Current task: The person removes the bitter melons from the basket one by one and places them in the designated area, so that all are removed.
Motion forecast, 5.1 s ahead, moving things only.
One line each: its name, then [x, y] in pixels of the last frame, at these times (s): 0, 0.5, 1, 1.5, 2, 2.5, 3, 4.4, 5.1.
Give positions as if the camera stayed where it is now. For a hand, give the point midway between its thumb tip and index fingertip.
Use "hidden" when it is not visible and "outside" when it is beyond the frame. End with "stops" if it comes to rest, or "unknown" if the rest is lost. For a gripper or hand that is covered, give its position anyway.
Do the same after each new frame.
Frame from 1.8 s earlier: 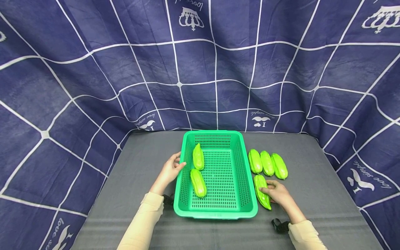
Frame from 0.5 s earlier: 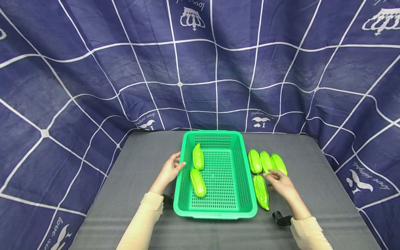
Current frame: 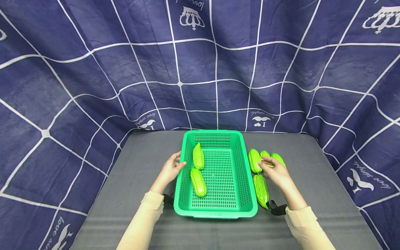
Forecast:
green bitter melon: [198, 183] [198, 183] [198, 183] [198, 183] [198, 183] [199, 183] [199, 183] [207, 171] [229, 161]
right hand: [260, 161] [238, 153] [217, 157] [202, 168] [198, 176] [197, 179] [196, 185] [206, 172] [229, 162]

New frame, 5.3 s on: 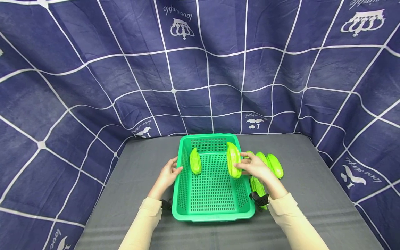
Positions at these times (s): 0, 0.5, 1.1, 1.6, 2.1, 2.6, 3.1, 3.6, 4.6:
green bitter melon: [234, 160] [253, 159] [267, 171] [271, 182] [272, 189] stops
right hand: [235, 161] [257, 160] [271, 172] [275, 182] [275, 189] [275, 191] [275, 193] [274, 184] [230, 148]

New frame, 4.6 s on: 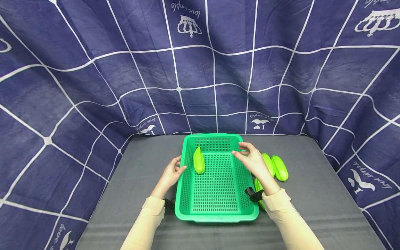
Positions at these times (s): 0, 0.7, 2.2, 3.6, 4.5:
green bitter melon: [199, 160] [199, 160] [198, 160] [221, 147] [276, 158]
right hand: [235, 148] [204, 151] [197, 164] [223, 151] [280, 164]

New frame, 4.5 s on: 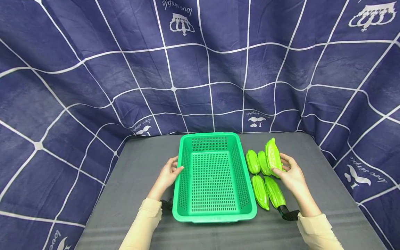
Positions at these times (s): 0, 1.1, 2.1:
green bitter melon: [273, 157] [290, 189] [289, 194]
right hand: [277, 162] [297, 193] [295, 200]

